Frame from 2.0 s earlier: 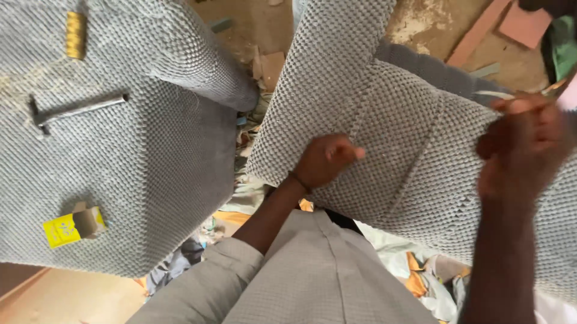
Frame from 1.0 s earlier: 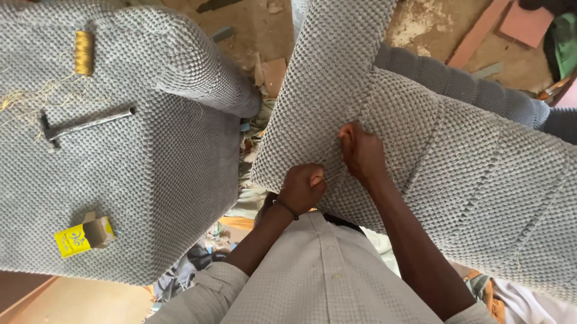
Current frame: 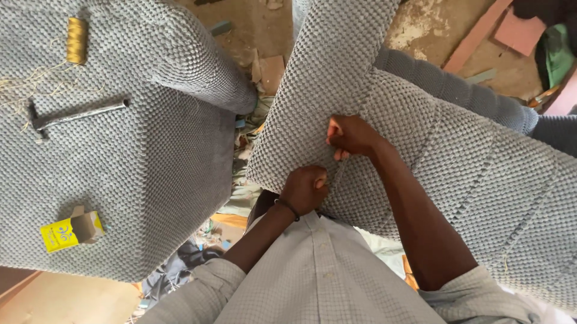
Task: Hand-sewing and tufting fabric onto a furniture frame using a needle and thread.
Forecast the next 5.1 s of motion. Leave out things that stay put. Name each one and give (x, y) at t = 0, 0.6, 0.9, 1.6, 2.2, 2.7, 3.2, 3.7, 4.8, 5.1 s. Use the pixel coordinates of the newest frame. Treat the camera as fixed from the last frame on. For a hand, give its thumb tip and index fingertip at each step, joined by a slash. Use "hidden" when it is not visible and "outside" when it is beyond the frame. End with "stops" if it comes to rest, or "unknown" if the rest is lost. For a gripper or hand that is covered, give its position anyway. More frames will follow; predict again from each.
curved sewing needle with thread: (331, 135) (335, 137) (335, 145) (335, 167) (374, 150) (335, 141) hidden hidden (294, 173) (413, 108)
left hand: (326, 185)/(316, 188) (352, 207)/(352, 188) (319, 175)/(318, 156) (341, 181)/(345, 171) (318, 178)/(312, 191) (324, 173)/(320, 182) (323, 172)/(320, 180) (370, 208)/(363, 208) (307, 180)/(306, 173) (344, 180)/(340, 181)
right hand: (331, 143)/(331, 140) (333, 139)/(335, 136) (330, 138)/(330, 136) (351, 174)/(345, 177) (375, 149)/(372, 150) (334, 144)/(341, 142) (330, 148)/(337, 149) (331, 157)/(335, 155) (314, 187)/(308, 183) (424, 113)/(414, 122)

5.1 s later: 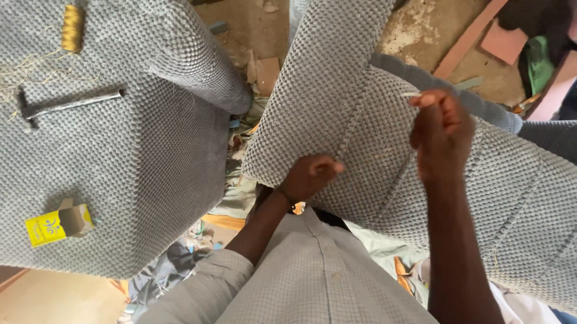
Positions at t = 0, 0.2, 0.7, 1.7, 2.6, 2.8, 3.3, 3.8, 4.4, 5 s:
curved sewing needle with thread: (409, 94) (354, 133) (327, 147) hidden (292, 177) (340, 151) (342, 146) (323, 154) hidden hidden
left hand: (340, 168)/(337, 170) (310, 163)/(300, 171) (305, 171)/(296, 177) (335, 188)/(332, 183) (308, 180)/(305, 176) (343, 175)/(343, 166) (307, 172)/(301, 185) (309, 170)/(307, 180) (321, 184)/(321, 191) (352, 220)/(346, 207)
right hand: (420, 98)/(410, 107) (365, 128)/(364, 131) (327, 146)/(331, 147) (316, 158)/(319, 152) (312, 180)/(309, 180) (360, 145)/(353, 152) (352, 143)/(351, 145) (324, 155)/(329, 152) (322, 160)/(327, 157) (317, 163)/(323, 164)

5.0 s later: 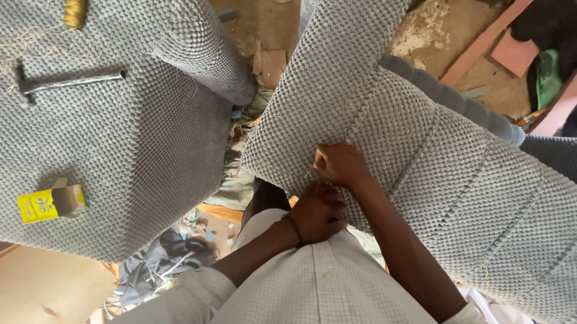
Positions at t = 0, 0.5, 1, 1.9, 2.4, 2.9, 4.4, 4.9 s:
curved sewing needle with thread: hidden (313, 159) (308, 164) (294, 177) (284, 184) (361, 217) (314, 165) (307, 171)
left hand: (347, 224)/(341, 210) (297, 188)/(301, 165) (305, 184)/(306, 172) (303, 176)/(301, 176) (300, 204)/(294, 201) (325, 225)/(316, 218) (301, 209)/(299, 213) (319, 245)/(319, 221)
right hand: (316, 164)/(322, 165) (316, 156)/(323, 157) (317, 160)/(319, 156) (318, 193)/(316, 168) (297, 206)/(294, 197) (366, 228)/(356, 219) (313, 164)/(317, 165) (304, 172)/(309, 170)

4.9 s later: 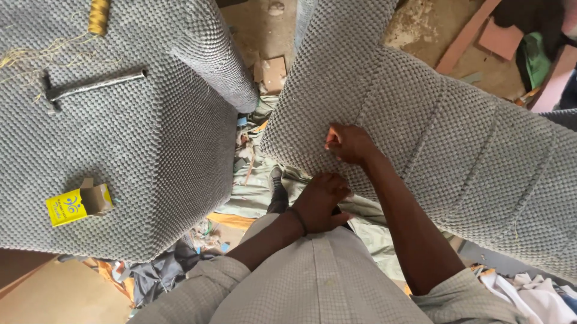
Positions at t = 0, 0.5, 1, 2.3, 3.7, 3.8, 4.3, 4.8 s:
curved sewing needle with thread: (330, 146) (324, 153) (327, 147) (313, 181) (449, 130) (458, 117) (445, 118) (483, 138)
left hand: (352, 214)/(348, 192) (313, 171)/(315, 156) (317, 170)/(319, 157) (311, 178)/(308, 176) (347, 157)/(345, 164) (351, 158)/(343, 170) (385, 149)/(385, 119) (365, 175)/(364, 170)
right hand: (327, 149)/(331, 147) (327, 150)/(329, 150) (332, 146)/(338, 141) (316, 183)/(314, 179) (462, 140)/(443, 143) (479, 129)/(460, 133) (462, 121)/(444, 123) (494, 145)/(478, 143)

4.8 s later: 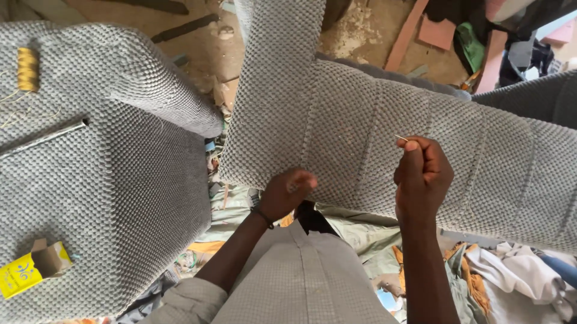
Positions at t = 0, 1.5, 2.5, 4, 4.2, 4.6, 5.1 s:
curved sewing needle with thread: (401, 138) (286, 158) (285, 160) (249, 179) (252, 177) (256, 188) (261, 200)
left hand: (316, 186)/(316, 181) (279, 179)/(275, 185) (279, 184)/(271, 191) (257, 178)/(250, 179) (251, 180)/(254, 173) (283, 188)/(276, 179) (267, 205)/(265, 200)
right hand: (411, 143)/(399, 143) (284, 158)/(292, 156) (285, 161)/(291, 157) (291, 164)/(291, 152) (295, 176)/(293, 164) (295, 180)/(292, 168) (273, 204)/(268, 205)

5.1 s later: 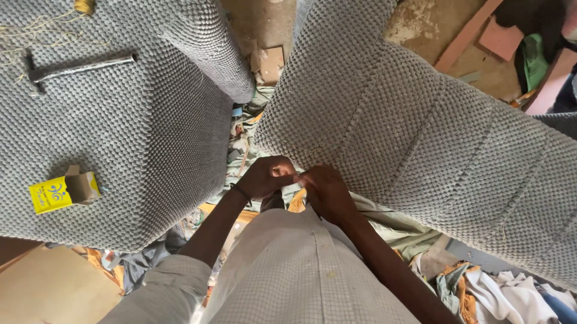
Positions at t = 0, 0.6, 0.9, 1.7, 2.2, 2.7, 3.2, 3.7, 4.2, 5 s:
curved sewing needle with thread: (294, 175) (350, 144) (319, 147) (315, 148) (312, 157) (309, 168) (305, 180) (351, 165) (317, 160) hidden
left hand: (299, 180)/(297, 176) (316, 183)/(305, 190) (320, 187)/(302, 193) (320, 183)/(317, 184) (299, 168)/(298, 168) (310, 168)/(302, 174) (299, 174)/(308, 173) (323, 177)/(307, 182) (314, 188)/(300, 195) (325, 210)/(320, 207)
right hand: (306, 181)/(301, 180) (352, 143)/(351, 143) (319, 149)/(321, 148) (317, 150)/(322, 147) (315, 151)/(317, 145) (312, 149)/(317, 146) (317, 186)/(309, 186) (362, 165)/(352, 166) (320, 158)/(323, 157) (316, 158)/(322, 159)

